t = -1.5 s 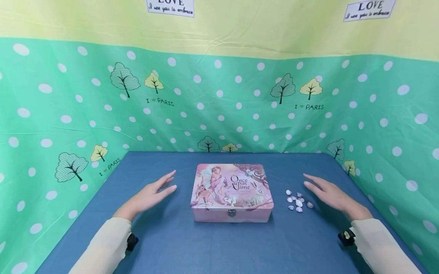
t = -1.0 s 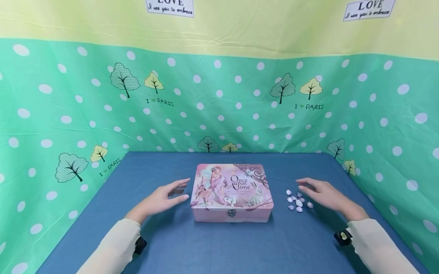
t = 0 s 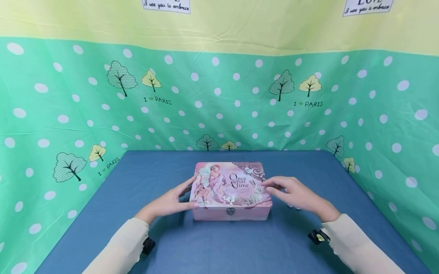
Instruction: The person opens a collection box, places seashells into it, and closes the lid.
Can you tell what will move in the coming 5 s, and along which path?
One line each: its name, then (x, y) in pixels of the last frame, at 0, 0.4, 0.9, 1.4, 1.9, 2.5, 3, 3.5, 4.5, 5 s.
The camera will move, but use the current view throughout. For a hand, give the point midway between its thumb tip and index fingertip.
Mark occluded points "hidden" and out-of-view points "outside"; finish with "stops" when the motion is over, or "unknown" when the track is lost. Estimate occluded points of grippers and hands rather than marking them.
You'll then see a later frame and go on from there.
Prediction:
pink tin box's hinged lid: (230, 183) (230, 183) (230, 183) (230, 183) (230, 183) (231, 184) (231, 183) (232, 177) (231, 168) (231, 164)
right hand: (261, 190) (244, 201) (229, 220) (228, 227) (229, 225) (226, 223) (225, 222) (226, 211) (238, 190) (264, 172)

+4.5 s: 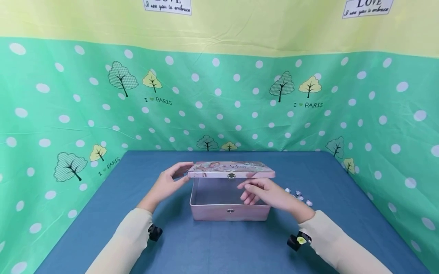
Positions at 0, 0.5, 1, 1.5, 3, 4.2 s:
pink tin box's hinged lid: (231, 168) (231, 164) (231, 155) (230, 145) (228, 152) (228, 153)
left hand: (187, 171) (188, 166) (188, 158) (187, 150) (193, 153) (190, 167)
right hand: (238, 190) (264, 172) (263, 159) (262, 153) (255, 157) (260, 161)

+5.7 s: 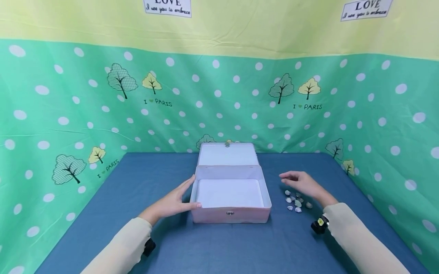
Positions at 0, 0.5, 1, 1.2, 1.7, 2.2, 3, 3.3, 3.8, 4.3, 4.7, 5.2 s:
small white-purple seashell: (287, 193) (287, 193) (287, 192) (287, 193) (286, 188) (281, 178) (252, 166) (239, 165) (224, 166) (233, 190) stops
right hand: (279, 179) (283, 193) (283, 195) (283, 195) (283, 190) (277, 180) (247, 168) (233, 166) (216, 168) (212, 170) (215, 169) (229, 170)

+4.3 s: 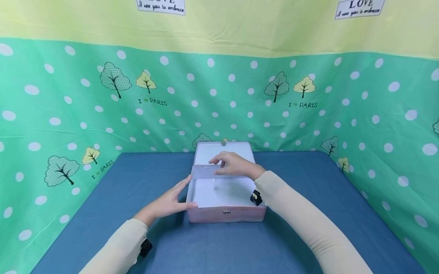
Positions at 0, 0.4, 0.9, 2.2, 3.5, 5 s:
small white-purple seashell: (284, 199) (284, 199) (284, 199) (284, 199) (283, 198) (266, 172)
right hand: (208, 170) (211, 168) (226, 169) (277, 185) (280, 202) (261, 174)

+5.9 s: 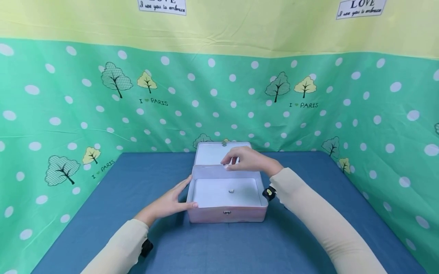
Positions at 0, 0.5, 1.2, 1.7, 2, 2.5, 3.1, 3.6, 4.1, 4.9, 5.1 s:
small white-purple seashell: (226, 166) (219, 168) (203, 202) stops
right hand: (220, 169) (212, 172) (213, 173) (219, 169) (230, 167) (251, 165) (271, 174) (281, 188) (284, 198) stops

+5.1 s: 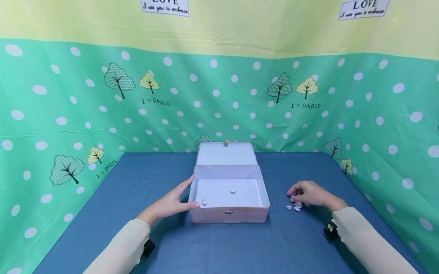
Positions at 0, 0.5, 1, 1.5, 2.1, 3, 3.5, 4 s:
small white-purple seashell: (292, 199) (291, 192) (286, 182) (276, 173) (251, 166) (224, 169) (219, 184) (219, 184)
right hand: (288, 199) (286, 192) (280, 182) (270, 174) (245, 168) (217, 171) (216, 173) (221, 172)

